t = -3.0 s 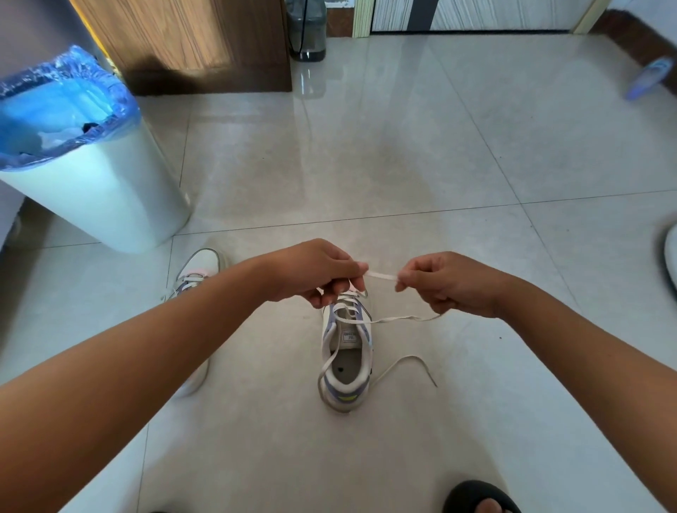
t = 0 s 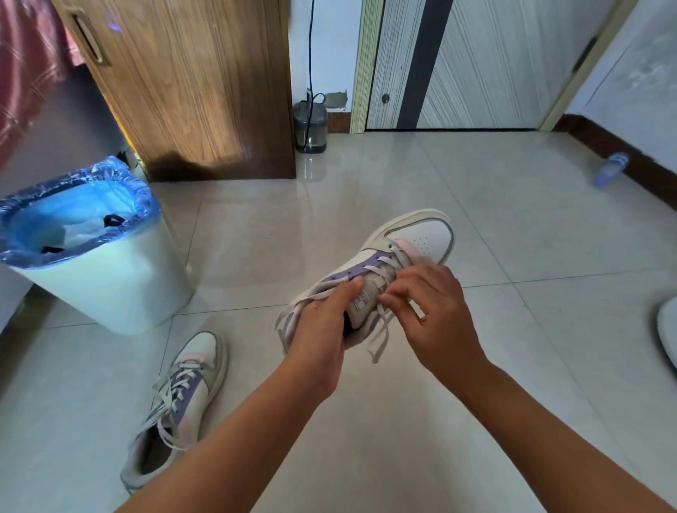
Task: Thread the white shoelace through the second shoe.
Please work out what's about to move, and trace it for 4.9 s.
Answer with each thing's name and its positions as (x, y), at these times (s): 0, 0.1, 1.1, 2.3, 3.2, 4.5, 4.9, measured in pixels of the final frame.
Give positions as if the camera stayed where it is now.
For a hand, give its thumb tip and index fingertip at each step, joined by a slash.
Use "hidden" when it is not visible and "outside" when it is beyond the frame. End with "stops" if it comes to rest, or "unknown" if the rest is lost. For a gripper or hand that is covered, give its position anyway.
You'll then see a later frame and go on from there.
white and purple sneaker: (370, 273) (371, 278) (364, 314) (348, 371) (354, 378) (346, 357) (341, 315)
white shoelace: (385, 286) (382, 292) (373, 330) (345, 333) (353, 338) (347, 329) (343, 281)
left hand: (356, 277)/(362, 276) (361, 283)/(370, 281) (360, 303)/(362, 300) (332, 300)/(318, 318) (341, 284)/(323, 325) (337, 297)/(321, 320) (332, 319)/(341, 297)
right hand: (384, 293)/(391, 295) (381, 298)/(394, 294) (371, 312)/(382, 309) (352, 313)/(363, 315) (345, 314)/(346, 320) (334, 304)/(344, 310) (348, 270)/(355, 250)

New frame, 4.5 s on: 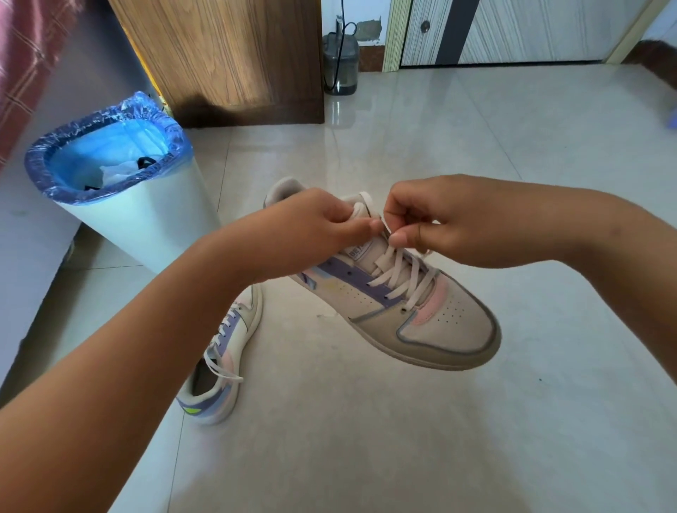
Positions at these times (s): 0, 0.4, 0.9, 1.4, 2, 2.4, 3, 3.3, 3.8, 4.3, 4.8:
white and purple sneaker: (394, 291) (390, 248) (418, 234) (377, 255) (401, 322) (363, 375) (304, 390) (296, 390) (287, 392) (305, 377) (356, 372)
white shoelace: (397, 262) (394, 210) (413, 199) (376, 242) (405, 276) (380, 308) (366, 315) (363, 315) (360, 319) (339, 332) (354, 339)
left hand: (385, 229)/(366, 255) (382, 250)/(388, 232) (384, 209)/(415, 210) (389, 279)/(393, 252) (369, 305)/(379, 303) (355, 301)/(341, 327) (323, 311)/(307, 340) (315, 315)/(297, 346) (306, 320)/(290, 352) (323, 304)/(302, 329) (366, 279)/(344, 313)
right hand: (381, 237)/(394, 241) (402, 196)/(408, 176) (431, 209)/(424, 200) (393, 259)/(385, 235) (415, 242)/(410, 244) (488, 235)/(486, 233) (542, 236)/(537, 233) (559, 230)/(556, 225) (572, 225)/(574, 223) (562, 207)/(557, 203) (369, 328)/(357, 355)

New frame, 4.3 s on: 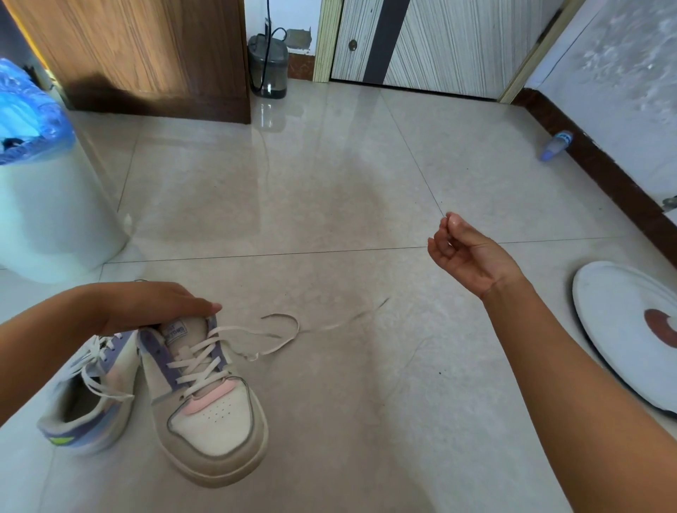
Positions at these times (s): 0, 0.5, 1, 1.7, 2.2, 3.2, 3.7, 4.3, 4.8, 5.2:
white and purple sneaker: (201, 389) (257, 379) (253, 373) (242, 374) (189, 423) (259, 361) (279, 357) (291, 331) (296, 334) (290, 328)
white shoelace: (243, 338) (256, 345) (264, 345) (266, 328) (269, 348) (267, 323) (275, 312) (287, 300) (285, 301) (280, 308)
left hand: (224, 310)/(203, 337) (270, 283)/(248, 319) (278, 279)/(246, 305) (274, 293)/(245, 315) (234, 343)/(200, 364) (264, 280)/(247, 306) (281, 265)/(264, 290) (252, 295)/(266, 295) (243, 316)/(264, 307) (241, 318)/(258, 310)
right hand: (448, 219)/(445, 215) (273, 333)/(260, 361) (283, 307)/(277, 327) (303, 288)/(296, 292) (436, 245)/(431, 239) (296, 272)/(282, 270) (289, 299)/(280, 273) (291, 280)/(276, 261) (285, 279)/(273, 277) (278, 297)/(274, 284)

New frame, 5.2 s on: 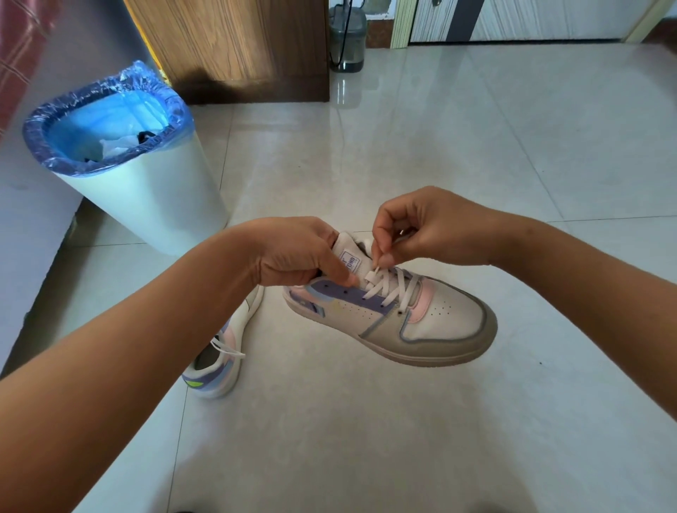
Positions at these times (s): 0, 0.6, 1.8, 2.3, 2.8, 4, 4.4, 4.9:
white and purple sneaker: (391, 301) (367, 284) (362, 287) (355, 278) (362, 280) (391, 189) (389, 189) (374, 195)
white shoelace: (386, 280) (377, 249) (373, 258) (374, 242) (372, 246) (380, 180) (380, 181) (370, 180)
left hand: (346, 289)/(358, 283) (345, 267)/(353, 261) (348, 274)/(355, 265) (347, 265)/(355, 251) (345, 264)/(357, 249) (368, 205)/(377, 197) (371, 199)/(375, 192) (360, 200)/(375, 192)
right hand: (382, 270)/(382, 256) (362, 269)/(362, 240) (382, 250)/(365, 246) (375, 253)/(361, 236) (378, 251)/(369, 237) (394, 214)/(402, 203) (399, 190)/(408, 191) (396, 195)/(405, 200)

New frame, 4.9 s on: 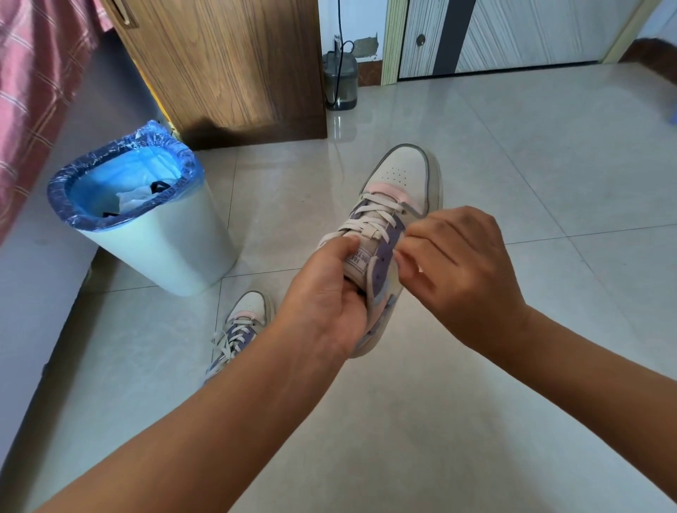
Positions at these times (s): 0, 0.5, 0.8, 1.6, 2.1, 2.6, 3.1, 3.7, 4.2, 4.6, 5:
white and purple sneaker: (381, 235) (387, 238) (374, 235) (389, 240) (391, 240) (400, 238) (393, 261) (378, 376) stops
white shoelace: (376, 222) (378, 225) (375, 234) (382, 255) (392, 279) (399, 270) (395, 274) (392, 350) (397, 350) (400, 353) (392, 353)
left hand: (367, 241)/(381, 232) (378, 244)/(393, 239) (365, 241)/(375, 232) (370, 272)/(374, 250) (368, 282)/(370, 246) (363, 259)/(377, 244) (349, 269)/(375, 266) (371, 365)/(384, 369) (369, 353)/(356, 351) (355, 347)/(342, 350) (251, 304)/(259, 305)
right hand: (402, 236)/(411, 239) (392, 232)/(399, 234) (421, 283)/(427, 282) (387, 286)/(397, 294) (441, 318)/(430, 307) (407, 285)/(408, 298) (403, 280)/(405, 296) (448, 324)/(454, 329) (499, 300)/(497, 315) (527, 292)/(519, 297) (537, 306)/(534, 316)

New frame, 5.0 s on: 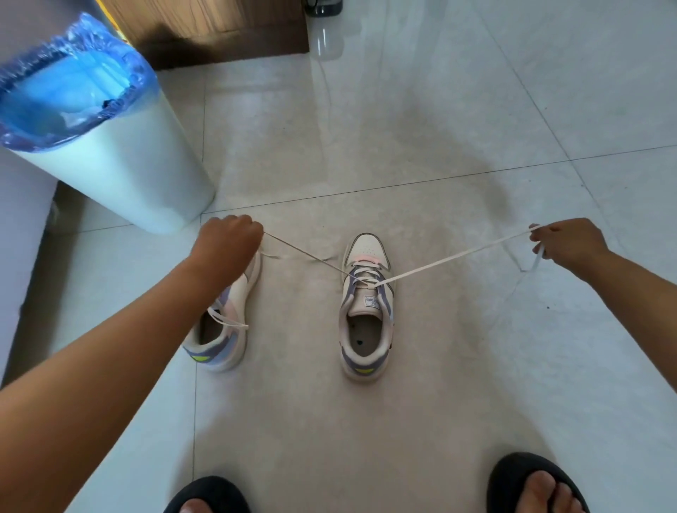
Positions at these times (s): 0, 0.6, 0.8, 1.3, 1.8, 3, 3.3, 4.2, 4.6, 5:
white shoelace: (381, 281) (375, 268) (377, 268) (368, 263) (365, 266) (368, 290) (371, 289) (368, 291) (371, 299) (370, 300)
left hand: (230, 236)/(239, 237) (81, 238)/(89, 242) (118, 241)/(115, 260) (344, 272)/(332, 271) (354, 266)/(345, 271) (352, 309)/(347, 308) (354, 300)/(339, 316) (358, 282)/(342, 283) (351, 296)/(344, 308) (350, 297)/(346, 308)
right hand: (532, 230)/(528, 241) (538, 245)/(536, 259) (530, 254)/(544, 260) (374, 278)/(372, 279) (359, 281)/(360, 275) (456, 408)/(447, 404) (410, 370)/(408, 352) (388, 330)/(394, 336) (416, 352)/(411, 350) (416, 384)/(410, 378)

